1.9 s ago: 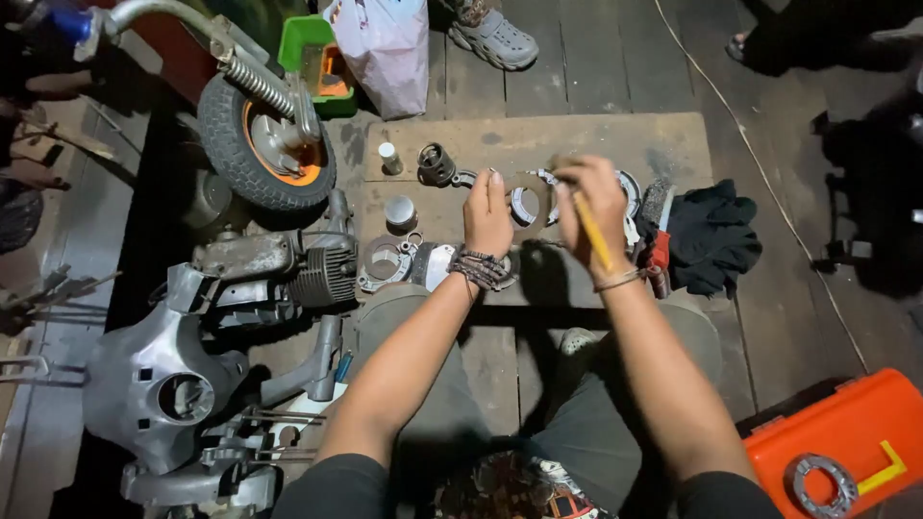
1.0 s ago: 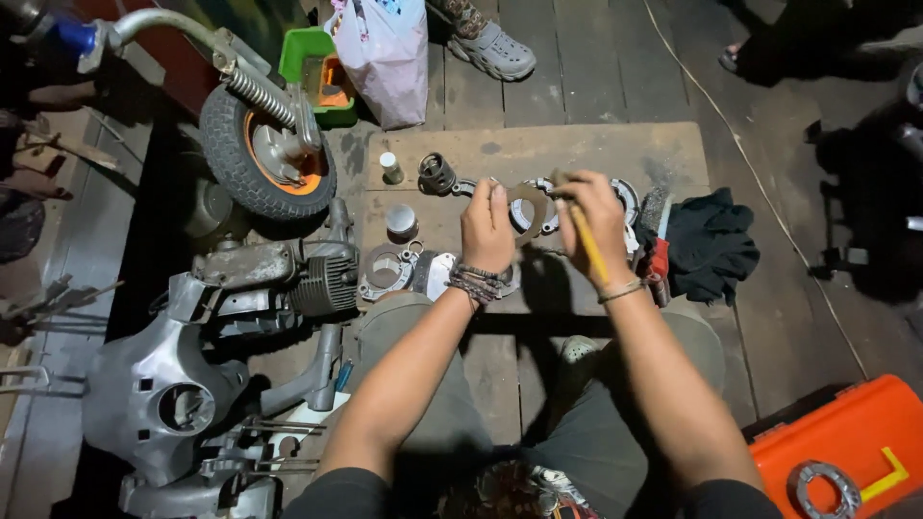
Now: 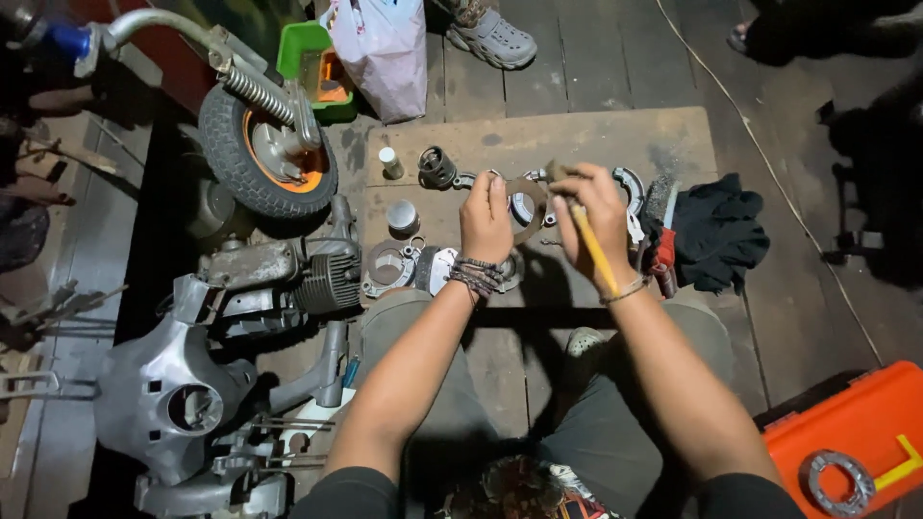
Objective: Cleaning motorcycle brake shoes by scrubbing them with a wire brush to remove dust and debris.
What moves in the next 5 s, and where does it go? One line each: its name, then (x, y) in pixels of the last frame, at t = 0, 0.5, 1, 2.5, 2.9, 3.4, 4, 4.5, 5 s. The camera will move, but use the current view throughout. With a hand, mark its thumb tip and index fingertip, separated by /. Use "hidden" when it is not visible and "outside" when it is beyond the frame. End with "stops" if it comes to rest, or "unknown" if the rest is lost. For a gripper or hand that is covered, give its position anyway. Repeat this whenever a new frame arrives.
yellow-handled brush: (586, 229) (565, 254) (561, 255) (566, 229) (563, 237) (592, 215) (594, 230) (566, 244) (584, 217)
right hand: (557, 195)/(551, 189) (537, 216)/(529, 206) (533, 221)/(524, 214) (540, 201)/(534, 194) (535, 209)/(527, 207) (561, 192)/(558, 186) (556, 195)/(551, 191) (530, 217)/(522, 213) (545, 193)/(539, 187)

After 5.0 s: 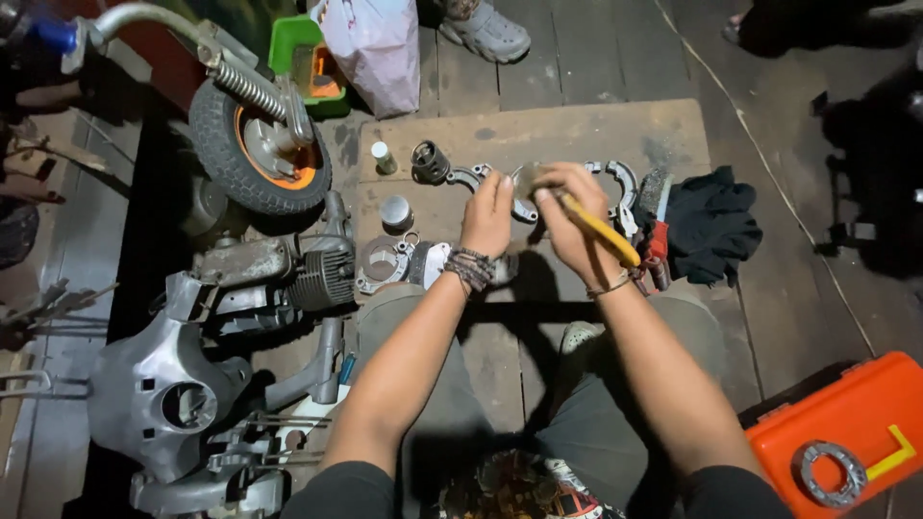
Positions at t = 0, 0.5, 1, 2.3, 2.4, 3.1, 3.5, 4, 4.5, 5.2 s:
yellow-handled brush: (580, 213) (606, 194) (595, 213) (559, 230) (575, 205) (582, 214) (584, 204) (595, 197) (605, 198) (597, 203)
brown flat ring plate: (521, 203) (527, 222) (517, 217) (517, 218) (520, 218) (519, 212) (515, 208) (522, 204) (529, 208) (522, 217)
left hand: (505, 179)/(509, 187) (515, 186)/(518, 204) (498, 179)/(502, 197) (499, 161)/(503, 173) (499, 171)/(506, 180) (503, 185)/(507, 198) (495, 179)/(500, 189) (493, 171)/(500, 184) (502, 176)/(507, 192) (507, 189)/(516, 205)
right hand: (541, 190)/(535, 184) (572, 173)/(569, 165) (558, 188)/(552, 182) (519, 212)/(516, 208) (540, 186)/(536, 180) (543, 201)/(537, 195) (537, 195)/(534, 187) (553, 188)/(546, 180) (557, 192)/(555, 187) (560, 181)/(553, 176)

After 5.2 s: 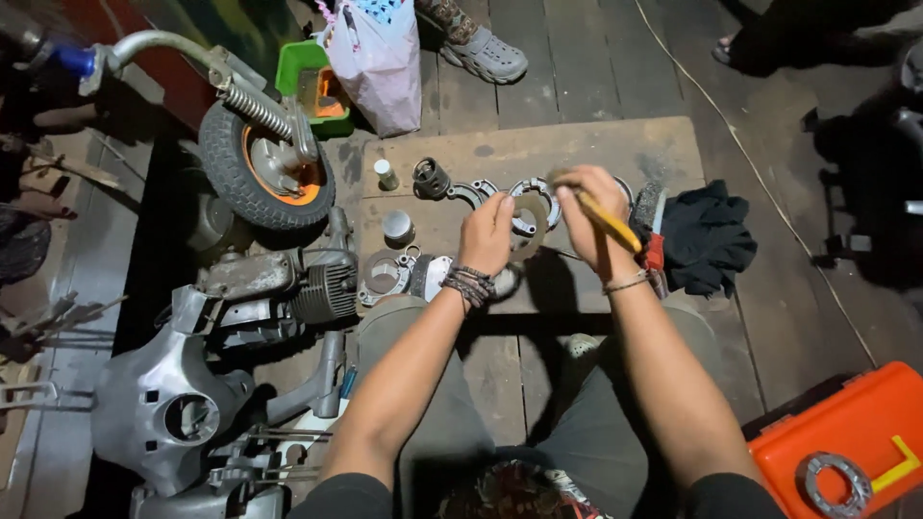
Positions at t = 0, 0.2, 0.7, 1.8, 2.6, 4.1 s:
yellow-handled brush: (596, 211) (580, 231) (580, 221) (573, 231) (590, 212) (575, 229)
right hand: (559, 189)/(552, 185) (539, 209)/(528, 208) (545, 198)/(537, 193) (537, 209)/(529, 206) (550, 192)/(544, 187) (535, 206)/(529, 200)

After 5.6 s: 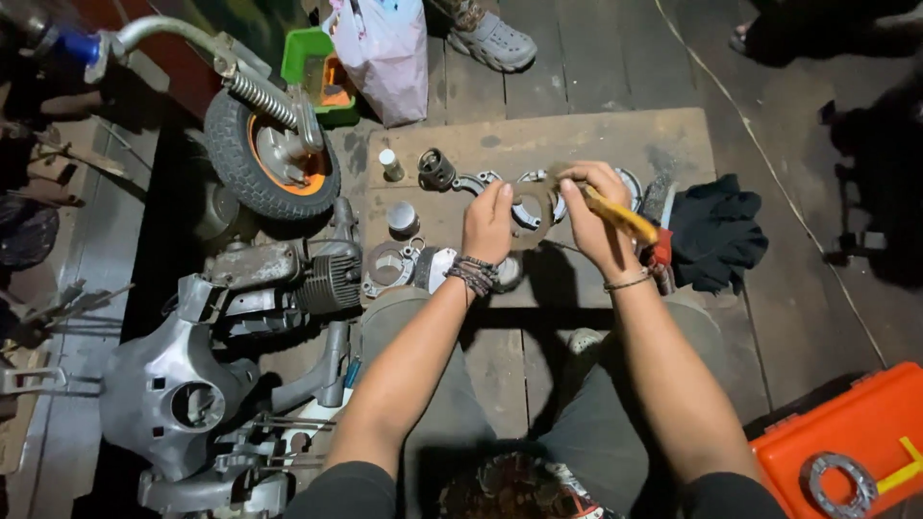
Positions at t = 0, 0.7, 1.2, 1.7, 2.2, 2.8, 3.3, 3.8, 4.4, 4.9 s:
yellow-handled brush: (603, 205) (590, 203) (603, 214) (590, 228) (587, 215) (608, 225) (585, 224) (596, 213) (607, 217) (606, 217)
right hand: (564, 181)/(559, 178) (556, 185)/(550, 181) (561, 186)/(554, 185) (543, 202)/(534, 202) (551, 189)/(544, 186) (566, 193)/(560, 189) (540, 196)/(534, 193) (557, 187)/(550, 185) stops

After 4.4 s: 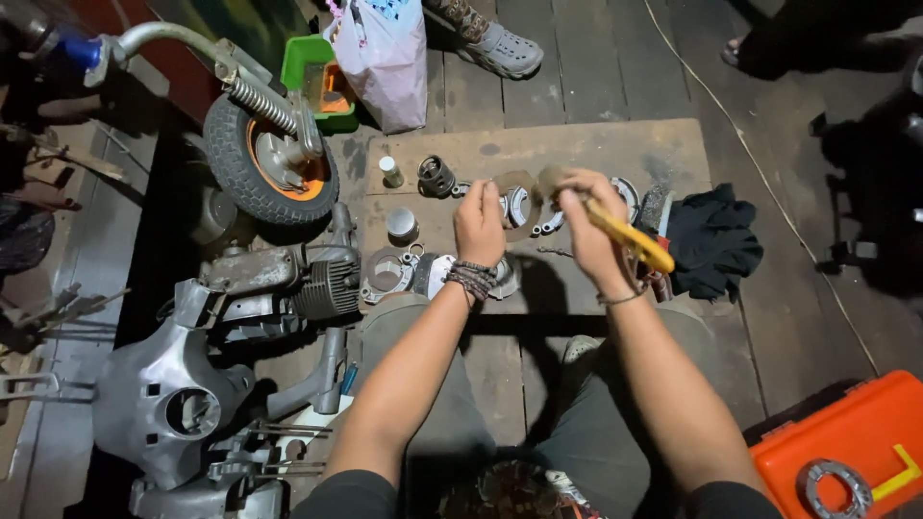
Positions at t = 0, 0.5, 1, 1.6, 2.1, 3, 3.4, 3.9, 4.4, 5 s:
yellow-handled brush: (606, 221) (605, 221) (596, 218) (623, 197) (612, 200) (597, 214) (599, 214) (632, 200) (639, 210) (621, 201)
brown flat ring plate: (515, 205) (517, 202) (529, 215) (517, 205) (521, 203) (530, 213) (527, 222) (526, 216) (521, 212) (523, 208)
left hand: (488, 184)/(503, 195) (490, 181)/(507, 196) (513, 191)/(523, 204) (487, 184)/(504, 202) (482, 182)/(505, 193) (514, 193)/(518, 215) (515, 195)/(514, 221) (507, 190)/(516, 217) (500, 185)/(508, 208) (503, 183)/(515, 211)
right hand: (563, 190)/(556, 186) (561, 189)/(554, 187) (550, 193)/(543, 191) (586, 176)/(580, 168) (571, 182)/(569, 180) (553, 195)/(541, 193) (559, 189)/(551, 184) (594, 175)/(586, 171) (591, 174)/(581, 173) (573, 178)/(567, 175)

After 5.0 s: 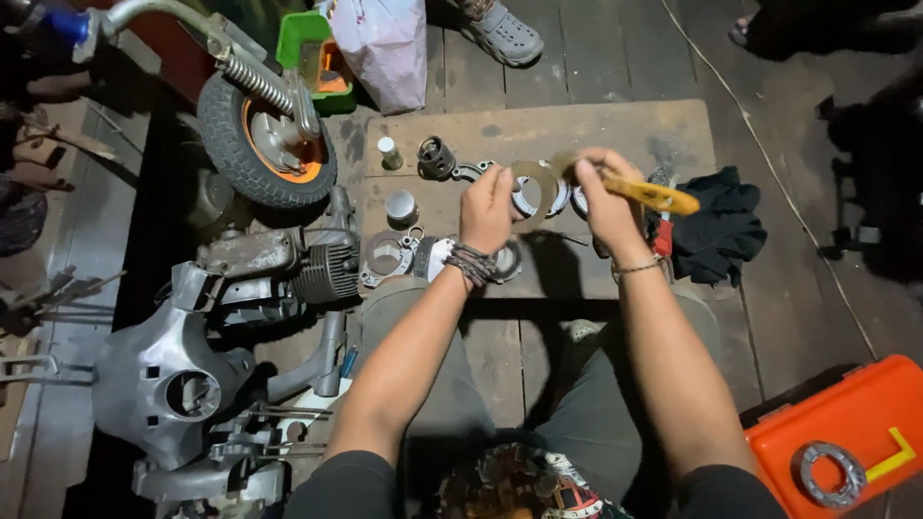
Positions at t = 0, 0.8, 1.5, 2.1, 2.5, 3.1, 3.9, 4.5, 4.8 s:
yellow-handled brush: (627, 187) (631, 179) (618, 192) (647, 190) (649, 197) (624, 196) (641, 183) (619, 195) (621, 190)
brown flat ring plate: (526, 195) (530, 201) (532, 203) (528, 194) (521, 188) (545, 192) (537, 214) (529, 205) (524, 198)
left hand: (506, 169)/(518, 198) (514, 173)/(526, 200) (514, 171)/(520, 205) (499, 167)/(515, 194) (492, 166)/(511, 188) (516, 172)/(530, 191) (522, 187)/(534, 207) (512, 178)/(520, 212) (501, 170)/(516, 202)
right hand: (577, 164)/(571, 161) (586, 164)/(579, 164) (564, 176)/(558, 176) (603, 157)/(595, 159) (591, 172)/(583, 172) (576, 193)/(572, 192) (604, 153)/(599, 154) (576, 180)/(571, 183) (574, 175)/(566, 176)

